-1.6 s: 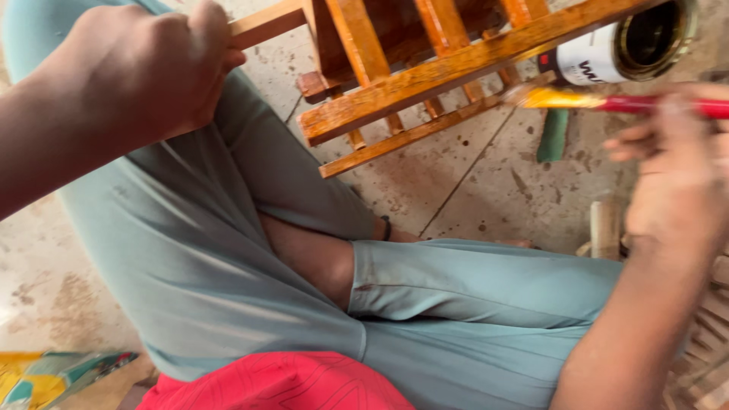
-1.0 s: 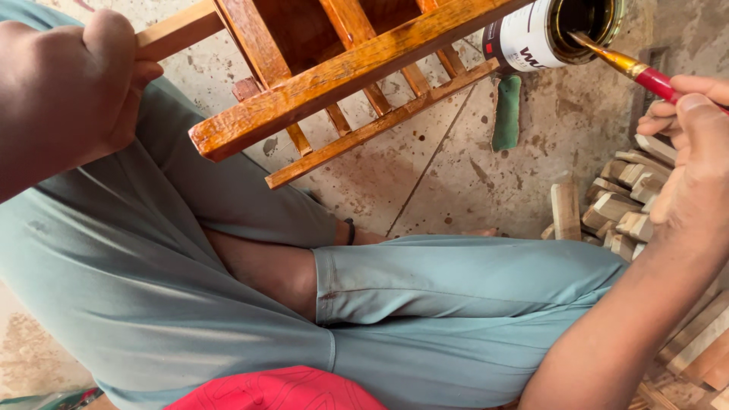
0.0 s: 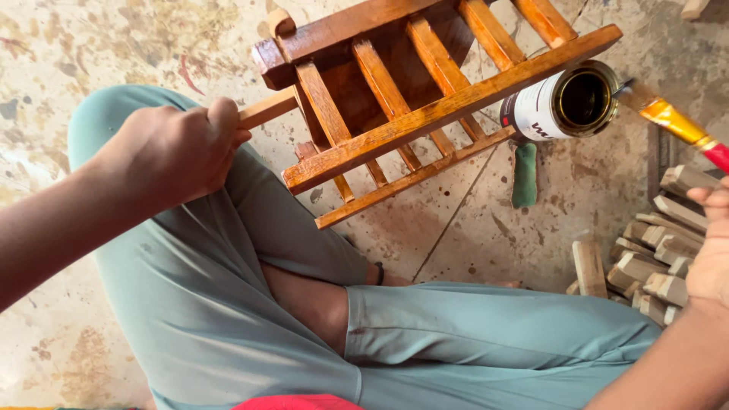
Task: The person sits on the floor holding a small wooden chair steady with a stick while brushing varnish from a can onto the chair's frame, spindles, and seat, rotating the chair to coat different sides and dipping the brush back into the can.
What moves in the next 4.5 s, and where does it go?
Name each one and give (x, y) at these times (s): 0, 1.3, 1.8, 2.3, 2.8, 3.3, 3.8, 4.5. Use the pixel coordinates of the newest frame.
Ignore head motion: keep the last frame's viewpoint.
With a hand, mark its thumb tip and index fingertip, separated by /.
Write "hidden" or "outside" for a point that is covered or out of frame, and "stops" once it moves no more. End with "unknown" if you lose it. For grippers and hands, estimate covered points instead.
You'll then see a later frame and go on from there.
small wooden chair with stick handle: (410, 97) (421, 96) (419, 98) (417, 99) (411, 106) (409, 111) (414, 114) (404, 107)
red-handled paintbrush: (700, 141) (621, 192) (609, 188) (603, 193) (608, 191) (649, 184) (658, 180) (704, 153)
right hand: outside/(720, 203) (604, 194)/(591, 185) (580, 188)/(569, 176) (568, 190)/(557, 179) (580, 185)/(570, 175) (620, 173)/(609, 167) (628, 163)/(620, 157) (716, 159)/(714, 147)

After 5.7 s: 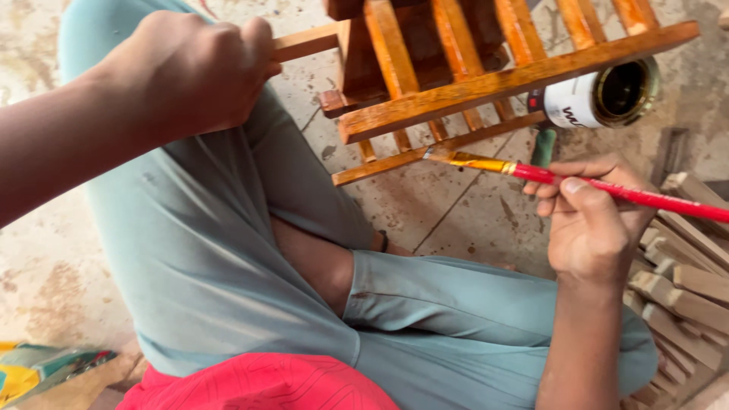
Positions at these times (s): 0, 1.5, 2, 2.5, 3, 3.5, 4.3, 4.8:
small wooden chair with stick handle: (456, 68) (434, 59) (431, 58) (441, 70) (433, 63) (445, 65) (446, 54) (430, 42)
red-handled paintbrush: (587, 186) (609, 190) (448, 159) (470, 185) (567, 199) (555, 205) (620, 141) (617, 168)
left hand: (269, 69)/(231, 59) (255, 72)/(223, 64) (255, 71)/(220, 64) (260, 71)/(225, 68) (264, 71)/(224, 67) (263, 73)/(227, 66) (274, 70)/(236, 63) (277, 58)/(236, 53)
right hand: (577, 185)/(563, 179) (560, 180)/(546, 167) (477, 210)/(464, 181) (473, 201)/(466, 175) (541, 205)/(548, 188) (550, 208)/(543, 186) (581, 144)/(592, 150) (626, 179)/(614, 158)

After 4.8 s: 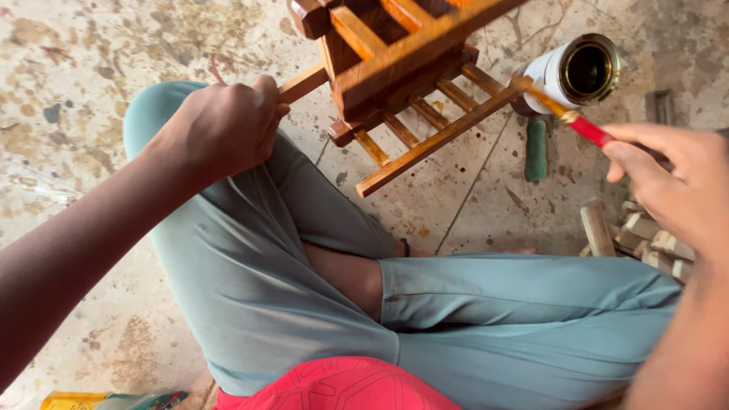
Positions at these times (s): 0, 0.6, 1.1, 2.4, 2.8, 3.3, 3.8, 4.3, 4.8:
small wooden chair with stick handle: (410, 68) (383, 43) (391, 38) (393, 58) (393, 59) (395, 61) (398, 62) (422, 55) (442, 59)
red-handled paintbrush: (604, 139) (706, 157) (669, 136) (685, 131) (708, 120) (719, 101) (676, 128) (590, 160) (563, 154)
left hand: (285, 110)/(252, 113) (274, 95)/(244, 104) (282, 109)/(248, 114) (268, 112)/(234, 120) (267, 113)/(232, 121) (274, 110)/(237, 118) (281, 109)/(243, 114) (291, 113)/(258, 116) (296, 117)/(266, 116)
right hand: (616, 148)/(601, 131) (704, 143)/(705, 129) (648, 133)/(653, 124) (653, 113)/(660, 107) (726, 136)/(719, 127) outside/(720, 157) (687, 133)/(687, 123) (559, 152)/(553, 141) (515, 143)/(505, 136)

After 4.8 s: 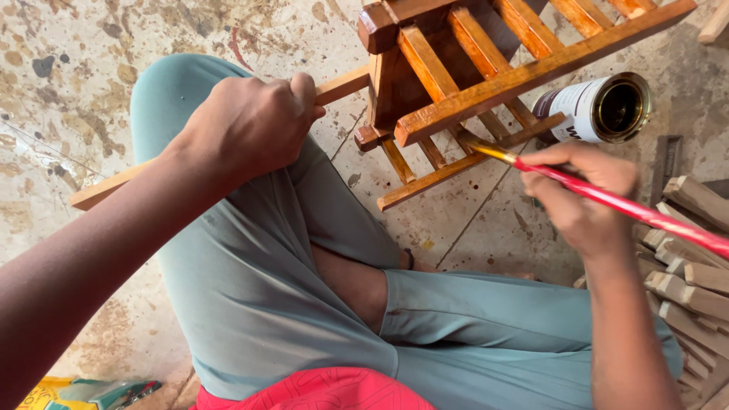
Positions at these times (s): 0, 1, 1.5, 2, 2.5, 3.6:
red-handled paintbrush: (587, 190) (600, 170) (579, 187) (584, 176) (521, 201) (568, 221)
right hand: (537, 170)/(528, 161) (536, 164)/(521, 159) (520, 178)/(507, 176) (514, 168)/(502, 166) (468, 159)/(462, 156) (471, 192)/(464, 191)

